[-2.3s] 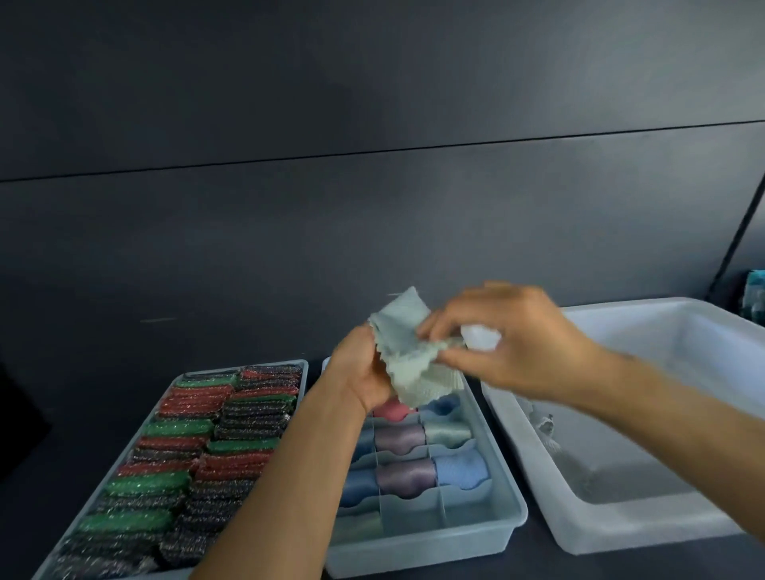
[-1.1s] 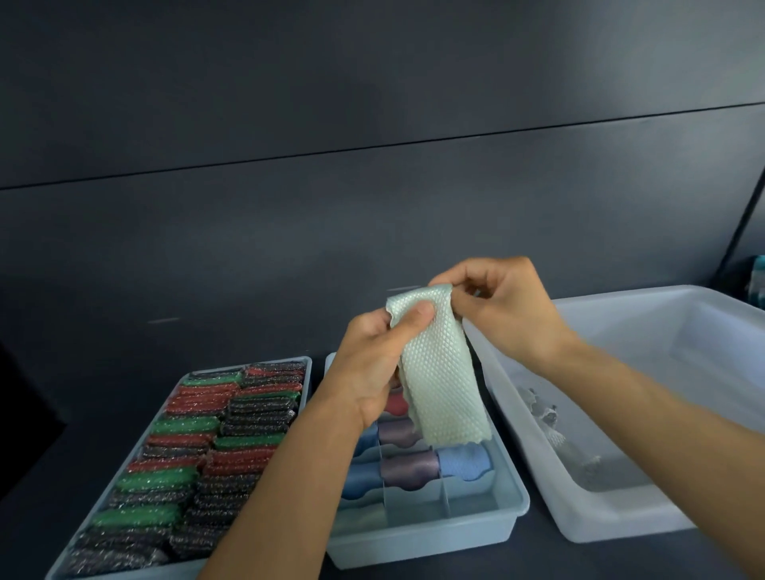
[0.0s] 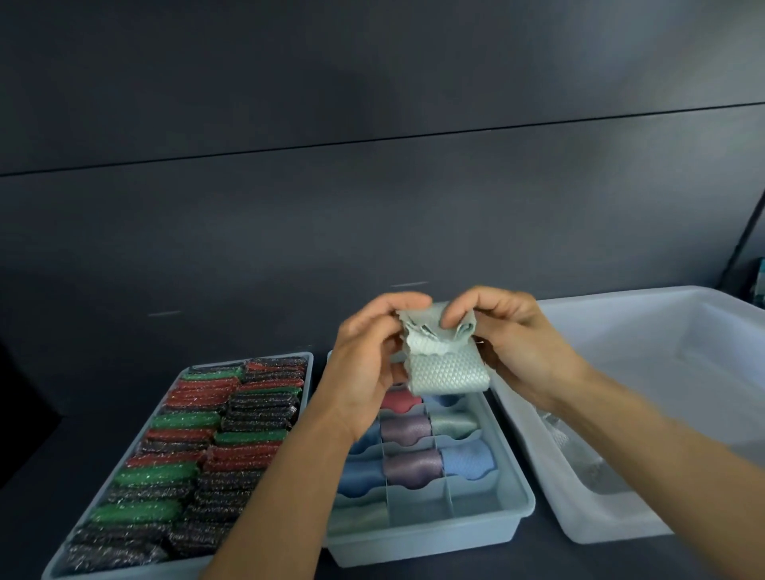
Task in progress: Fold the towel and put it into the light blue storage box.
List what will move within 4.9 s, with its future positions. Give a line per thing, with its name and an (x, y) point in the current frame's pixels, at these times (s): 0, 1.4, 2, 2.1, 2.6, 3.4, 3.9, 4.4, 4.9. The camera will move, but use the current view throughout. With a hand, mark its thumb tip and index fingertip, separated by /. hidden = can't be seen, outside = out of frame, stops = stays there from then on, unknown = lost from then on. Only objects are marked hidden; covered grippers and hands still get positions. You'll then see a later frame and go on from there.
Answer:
light green towel: (442, 354) (415, 507) (422, 510) stops
gray towel: (574, 445) (574, 445) (574, 445) (574, 445) (567, 332) (405, 341) (427, 362) (418, 302) (419, 353)
left hand: (402, 317)/(435, 310) (401, 524)/(403, 499) (443, 426)/(443, 431) (460, 417)/(460, 423) (444, 348)/(474, 388) (400, 268)/(419, 269) (413, 272)/(398, 273) (411, 279)/(414, 259) (416, 265)/(415, 264)
right hand: (445, 324)/(445, 329) (422, 502)/(417, 480) (528, 359)/(531, 363) (543, 419)/(550, 420) (537, 316)/(528, 309) (459, 271)/(452, 279) (427, 241)/(420, 241) (446, 235)/(423, 255) (442, 236)/(435, 272)

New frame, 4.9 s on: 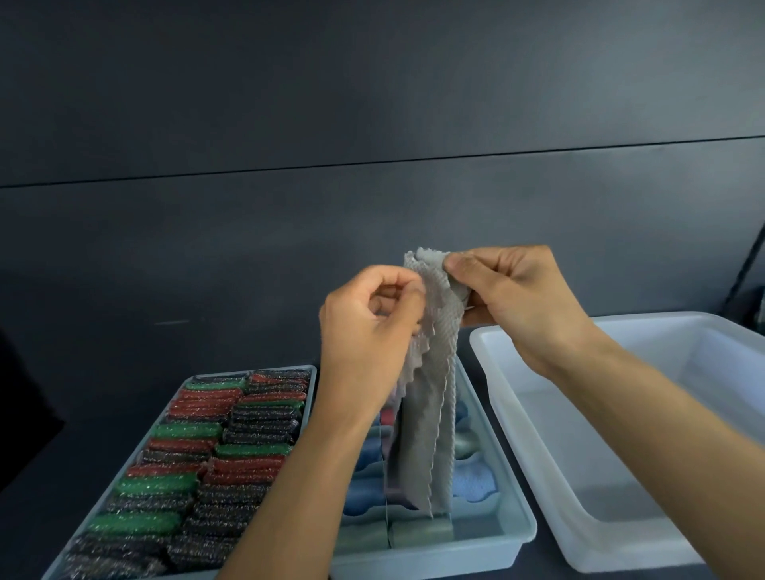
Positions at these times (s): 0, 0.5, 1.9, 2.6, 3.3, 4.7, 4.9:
gray towel: (428, 377) (429, 372) (404, 362) (429, 347) (435, 372) (489, 514) (491, 518)
left hand: (423, 285)/(422, 284) (411, 278)/(415, 270) (368, 295)/(417, 322) (355, 293)/(420, 327) (423, 338)/(436, 352) (477, 511)/(473, 489) (472, 511)/(473, 494)
right hand: (448, 258)/(442, 293) (438, 255)/(432, 287) (441, 387)/(413, 377) (429, 328)/(424, 328) (467, 336)/(433, 342) (481, 447)/(469, 422) (479, 429)/(471, 414)

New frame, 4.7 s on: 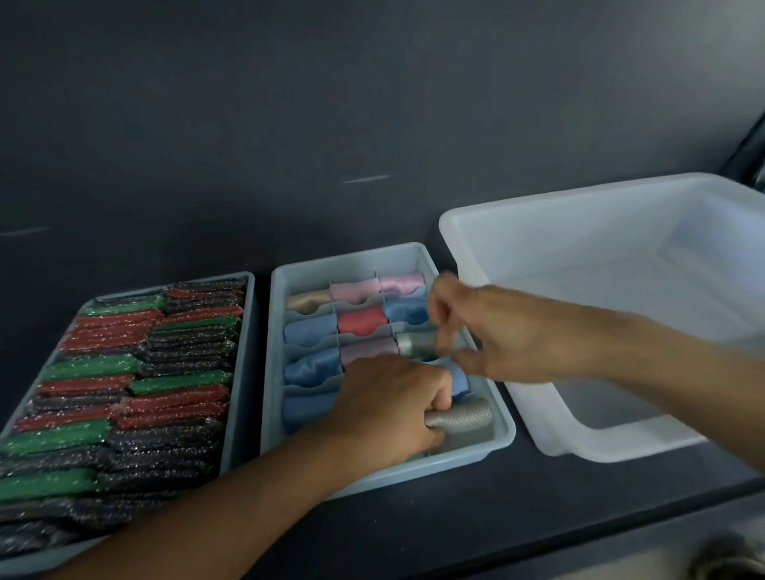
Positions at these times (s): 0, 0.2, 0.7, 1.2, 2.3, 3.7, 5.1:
gray towel: (461, 416) (462, 419) (438, 431) (453, 430) stops
left hand: (448, 418)/(444, 395) (443, 417)/(444, 399) (336, 458)/(331, 439) (329, 396)/(333, 385) (315, 300)/(318, 291) (134, 313)/(151, 275) (45, 413)/(87, 340)
right hand: (454, 355)/(440, 329) (453, 336)/(443, 321) (453, 412)/(467, 403) (412, 366)/(440, 364) (385, 286)/(384, 281) (227, 275)/(220, 296) (141, 368)/(149, 322)

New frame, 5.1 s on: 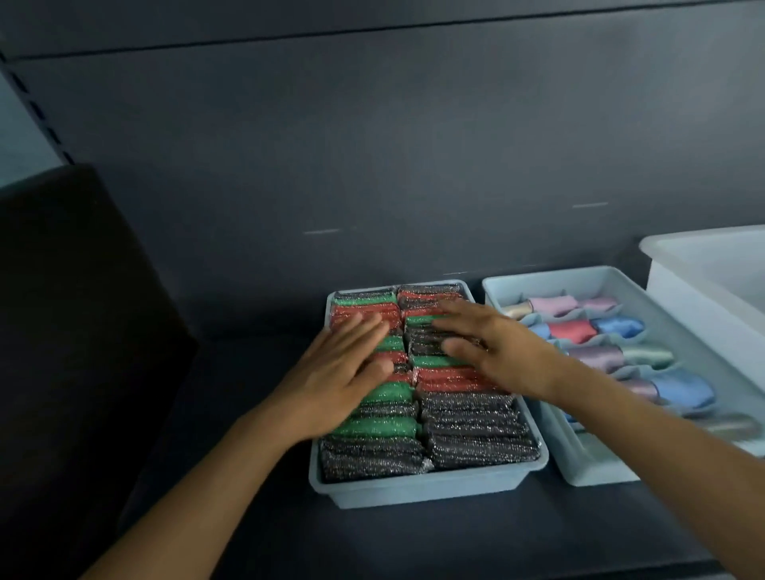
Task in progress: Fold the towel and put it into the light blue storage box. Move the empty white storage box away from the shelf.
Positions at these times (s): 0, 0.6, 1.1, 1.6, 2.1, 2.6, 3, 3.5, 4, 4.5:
white storage box: (715, 299) (715, 299) (715, 299) (715, 299) (715, 299) (715, 299) (715, 299) (715, 299) outside outside
light blue tray of scouring pads: (416, 389) (416, 389) (416, 389) (416, 389) (416, 389) (428, 383) (415, 377) (365, 360) stops
left hand: (393, 365)/(390, 316) (417, 427)/(413, 362) (418, 459)/(406, 442) (421, 459)/(396, 438) (425, 442)/(402, 360) (400, 391)/(352, 340) (595, 468)/(535, 371) (655, 467)/(574, 430) (637, 451)/(576, 442) (712, 430)/(628, 360)
right hand: (439, 341)/(427, 308) (419, 415)/(398, 359) (454, 454)/(451, 448) (457, 442)/(439, 437) (432, 428)/(424, 367) (497, 381)/(517, 367) (563, 411)/(550, 394) outside outside outside

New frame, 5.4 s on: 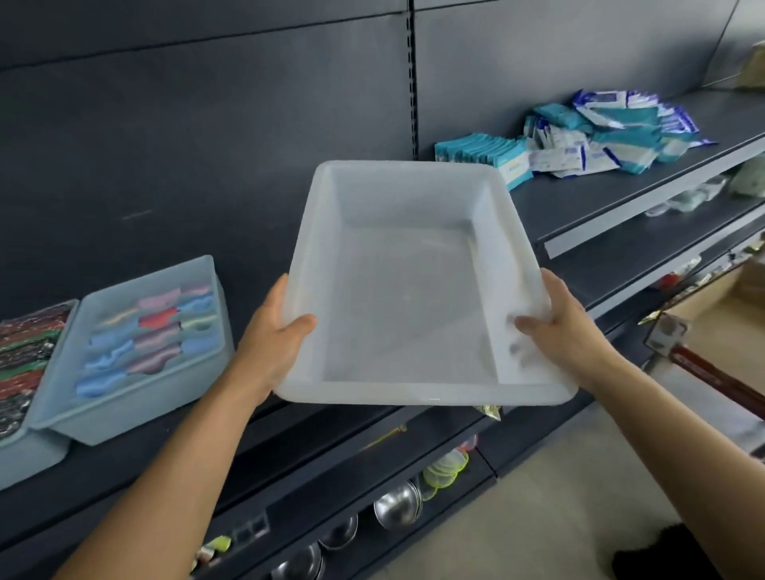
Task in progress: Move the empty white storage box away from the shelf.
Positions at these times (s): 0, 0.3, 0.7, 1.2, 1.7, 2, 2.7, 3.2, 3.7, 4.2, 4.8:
white storage box: (418, 287) (437, 314) (508, 398) outside outside outside outside hidden hidden hidden hidden
left hand: (313, 315)/(310, 270) (311, 369)/(306, 313) (353, 492)/(363, 433) outside outside outside unknown
right hand: (516, 318)/(532, 268) (543, 388)/(569, 330) (622, 561)/(668, 514) outside unknown

